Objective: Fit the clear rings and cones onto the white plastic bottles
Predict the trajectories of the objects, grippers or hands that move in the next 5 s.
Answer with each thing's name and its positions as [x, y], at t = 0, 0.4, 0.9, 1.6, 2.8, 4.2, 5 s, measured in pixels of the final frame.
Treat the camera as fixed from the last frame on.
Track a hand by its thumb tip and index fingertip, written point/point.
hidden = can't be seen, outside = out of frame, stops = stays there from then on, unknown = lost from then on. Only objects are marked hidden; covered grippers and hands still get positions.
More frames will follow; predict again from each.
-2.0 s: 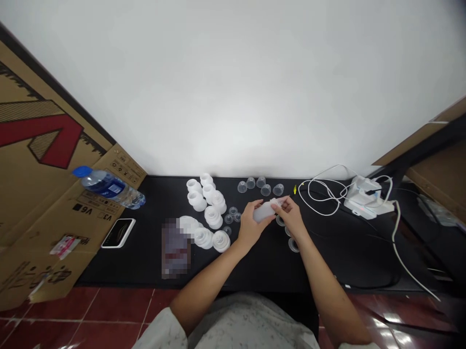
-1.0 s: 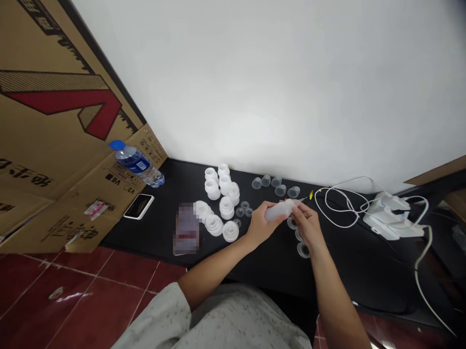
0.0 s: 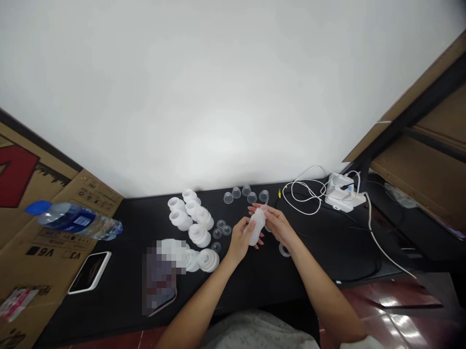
white plastic bottle: [256, 227] [257, 226] [262, 229] [266, 235] [252, 220] [257, 223] [262, 224]
clear dome cap: [264, 196] [264, 196] [264, 196] [264, 196] [268, 194] [268, 205] [276, 207]
left hand: [256, 220]/[257, 226] [259, 223]/[258, 229] [253, 222]/[267, 229] [257, 224]/[272, 236] [249, 216]/[252, 222] [262, 228]/[256, 223] [267, 235]/[260, 223]
right hand: [264, 210]/[254, 204] [262, 211]/[255, 208] [270, 204]/[257, 207] [268, 208]/[263, 214] [266, 194]/[267, 189] [260, 216]/[259, 201] [268, 213]/[267, 208]

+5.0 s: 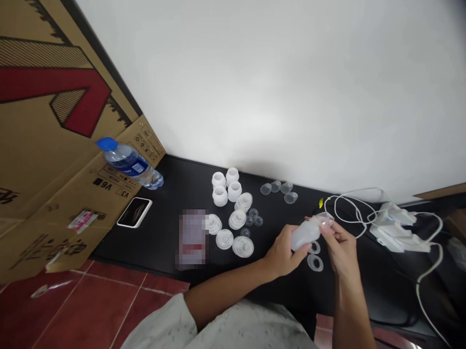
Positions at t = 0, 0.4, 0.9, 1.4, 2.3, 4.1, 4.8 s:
white plastic bottle: [306, 234] [305, 233] [302, 231] [301, 232] [297, 228] [260, 192] [255, 197]
clear dome cap: [325, 222] [327, 215] [321, 214] [323, 220] [313, 214] [265, 189] [259, 193]
left hand: [309, 247]/[302, 231] [308, 246]/[300, 234] [305, 241]/[299, 232] [305, 243]/[298, 227] [302, 237]/[294, 231] [305, 241]/[302, 249] [304, 247]/[299, 254]
right hand: [319, 227]/[315, 219] [328, 218]/[317, 215] [320, 218]/[309, 217] [313, 219]/[312, 220] [317, 213]/[306, 207] [256, 197]/[260, 187] [252, 203]/[252, 189]

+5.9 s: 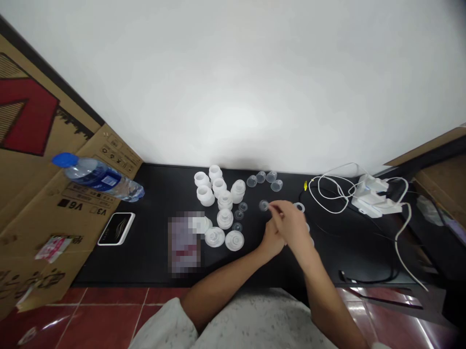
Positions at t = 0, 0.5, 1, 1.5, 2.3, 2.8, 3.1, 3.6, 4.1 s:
clear cone nipple: [264, 206] [277, 210] [277, 205] [275, 202] [272, 201] [276, 200] [277, 202] [276, 204] [280, 209]
clear plastic ring: [299, 207] [298, 208] [293, 199] [275, 200] [268, 201] [272, 202] [273, 203] [274, 204] [278, 209]
left hand: [287, 216]/[287, 221] [282, 208]/[278, 212] [276, 205]/[280, 206] [276, 203]/[277, 203] [274, 202]/[278, 202] [281, 205]/[274, 204] [283, 206]/[274, 198] [282, 207]/[275, 200] [286, 212]/[277, 207]
right hand: [270, 206]/[267, 207] [302, 206]/[301, 203] [292, 195]/[293, 196] [280, 204]/[277, 197] [275, 207]/[273, 194] [283, 198]/[285, 213] [282, 197]/[284, 212] [282, 195]/[286, 210] [287, 195]/[292, 211]

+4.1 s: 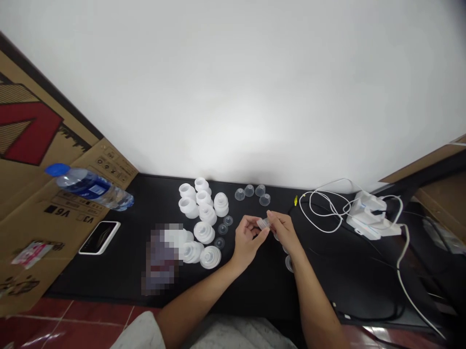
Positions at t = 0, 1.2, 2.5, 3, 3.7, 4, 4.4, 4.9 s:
white plastic bottle: [202, 186] [202, 177] [271, 222] [273, 214] [262, 225] [249, 228] [253, 226] [256, 224]
clear cone nipple: [263, 224] [259, 228] [252, 222] [256, 223] [246, 215] [248, 213] [262, 220] [268, 213]
clear plastic ring: [264, 224] [259, 227] [254, 221] [260, 220] [250, 216] [249, 217] [261, 221] [266, 215]
left hand: [267, 228]/[260, 222] [268, 227]/[264, 225] [259, 217]/[252, 220] [265, 222]/[258, 217] [254, 218]/[250, 210] [254, 218]/[250, 210] [262, 227]/[259, 209] [268, 226]/[259, 210]
right hand: [268, 209]/[275, 227] [188, 166]/[205, 179] [276, 227]/[271, 211] [277, 214]/[277, 201] [263, 241]/[262, 232] [257, 244]/[250, 228] [258, 229]/[260, 221] [266, 217]/[262, 211]

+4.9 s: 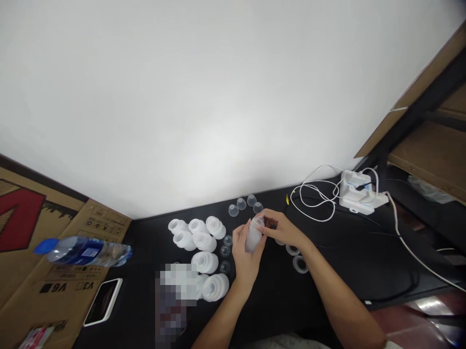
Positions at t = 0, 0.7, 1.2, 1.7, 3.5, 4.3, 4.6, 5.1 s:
clear dome cap: [258, 207] [258, 207] [258, 207] [258, 207] [258, 207] [258, 207] [258, 207] [263, 215]
clear cone nipple: [259, 222] [259, 219] [253, 214] [253, 215] [258, 214] [262, 214] [248, 210] [252, 210]
clear plastic ring: [258, 225] [258, 225] [253, 222] [253, 224] [256, 220] [261, 222] [249, 218] [252, 218]
left hand: [263, 235]/[251, 222] [260, 234]/[248, 223] [252, 232]/[239, 224] [251, 234]/[242, 222] unknown
right hand: [257, 228]/[253, 222] [258, 228]/[257, 218] [267, 208]/[255, 208] [264, 214]/[257, 207] [255, 220]/[260, 213] [262, 226]/[253, 211] [263, 210]/[257, 201] [263, 222]/[259, 214]

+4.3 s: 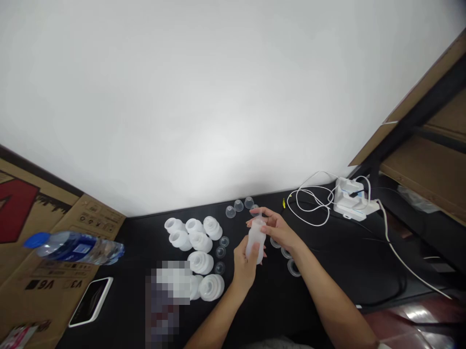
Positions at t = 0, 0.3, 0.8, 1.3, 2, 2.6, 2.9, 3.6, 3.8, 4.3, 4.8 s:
clear dome cap: [254, 208] [254, 208] [261, 217] [269, 207] [257, 213] [259, 216] [262, 215] [258, 216] [257, 215] [252, 217] [252, 217]
clear cone nipple: [260, 216] [246, 211] [250, 211] [264, 219] [256, 216] [256, 219] [259, 218] [257, 219] stops
clear plastic ring: [258, 224] [247, 220] [250, 220] [262, 227] [255, 223] stops
left hand: [257, 239]/[263, 245] [246, 233]/[258, 240] [248, 232]/[257, 239] [257, 235]/[266, 244] [250, 234]/[261, 245] [252, 235]/[260, 243] [256, 236]/[255, 234] [249, 235]/[264, 247] [253, 234]/[261, 239] [254, 237]/[252, 232] [244, 235]/[266, 240]
right hand: [260, 227]/[251, 212] [261, 212]/[255, 203] [260, 224]/[257, 216] [272, 202]/[269, 200] [253, 246]/[255, 207] [254, 229]/[255, 212] [257, 220]/[258, 210] [258, 219]/[254, 213] [255, 217]/[251, 210] [254, 220]/[253, 216] [260, 214]/[252, 208]

